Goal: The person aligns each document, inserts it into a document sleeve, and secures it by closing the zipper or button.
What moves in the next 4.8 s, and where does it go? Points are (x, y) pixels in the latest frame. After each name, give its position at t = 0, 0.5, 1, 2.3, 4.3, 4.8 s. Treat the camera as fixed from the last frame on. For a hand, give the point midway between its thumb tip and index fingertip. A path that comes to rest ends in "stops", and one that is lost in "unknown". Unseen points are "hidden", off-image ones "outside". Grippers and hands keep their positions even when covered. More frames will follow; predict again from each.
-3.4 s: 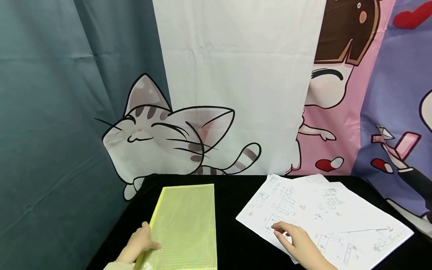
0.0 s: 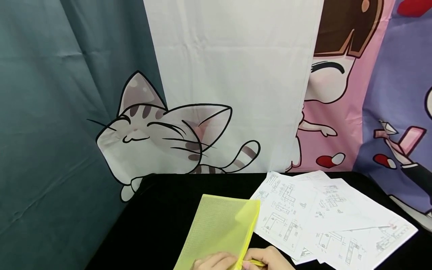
yellow mesh zipper document sleeve: (216, 233) (215, 233) (226, 229) (237, 210) (228, 228) (220, 226)
right hand: (241, 268) (244, 269) (252, 244) (269, 228) (260, 242) (249, 239)

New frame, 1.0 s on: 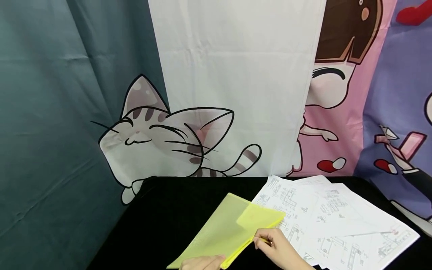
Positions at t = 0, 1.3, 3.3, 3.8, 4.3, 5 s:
yellow mesh zipper document sleeve: (228, 232) (238, 213) (230, 232) (221, 230) (223, 231) (193, 225)
right hand: (254, 248) (271, 232) (261, 246) (251, 243) (248, 234) (254, 222)

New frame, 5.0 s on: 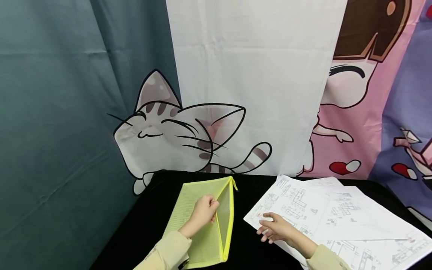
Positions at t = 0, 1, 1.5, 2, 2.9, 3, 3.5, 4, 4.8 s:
yellow mesh zipper document sleeve: (201, 219) (177, 219) stops
white technical drawing sheet: (291, 212) (291, 212) (289, 214) (284, 203) (267, 186) (265, 187) (259, 199) (262, 212) (269, 192)
left hand: (214, 208) (243, 206) (248, 212) (241, 204) (237, 197) (233, 196) (220, 201) (220, 208) (220, 191)

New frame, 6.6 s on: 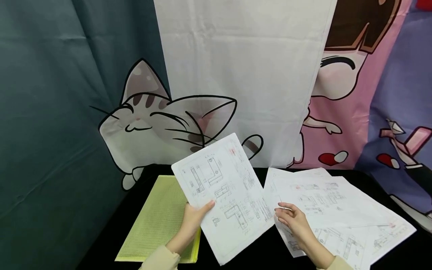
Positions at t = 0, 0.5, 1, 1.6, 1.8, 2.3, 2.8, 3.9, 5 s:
white technical drawing sheet: (226, 195) (232, 206) (236, 211) (245, 197) (251, 185) (253, 168) (248, 172) (235, 201) (250, 184)
left hand: (212, 199) (216, 207) (218, 212) (215, 213) (213, 211) (217, 196) (216, 187) (197, 202) (203, 206)
right hand: (278, 208) (267, 193) (266, 201) (277, 193) (283, 188) (281, 185) (275, 190) (285, 198) (295, 199)

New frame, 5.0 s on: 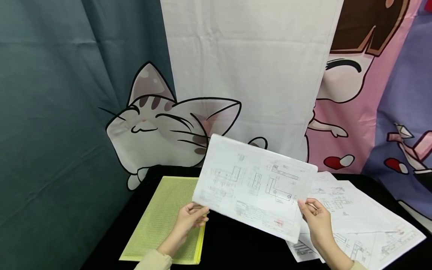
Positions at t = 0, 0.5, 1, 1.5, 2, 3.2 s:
white technical drawing sheet: (254, 186) (249, 180) (251, 179) (242, 184) (231, 195) (260, 233)
left hand: (206, 207) (228, 201) (227, 190) (221, 197) (209, 205) (212, 225)
right hand: (299, 202) (291, 209) (283, 216) (278, 221) (291, 215) (292, 241)

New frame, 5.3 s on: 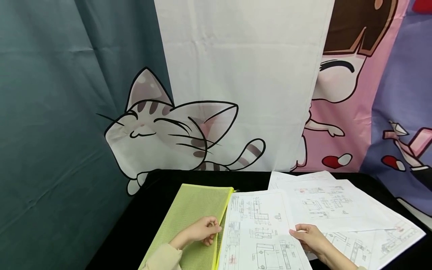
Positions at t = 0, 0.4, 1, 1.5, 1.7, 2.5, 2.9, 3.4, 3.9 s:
yellow mesh zipper document sleeve: (192, 227) (195, 229) (197, 229) (199, 230) (200, 229) (201, 228) (205, 229) (206, 227) (202, 224)
white technical drawing sheet: (263, 236) (259, 236) (255, 235) (244, 234) (240, 234) (234, 231) (215, 232) (206, 230) (202, 226)
left hand: (219, 232) (222, 236) (224, 236) (228, 235) (229, 235) (230, 232) (234, 229) (235, 227) (226, 225)

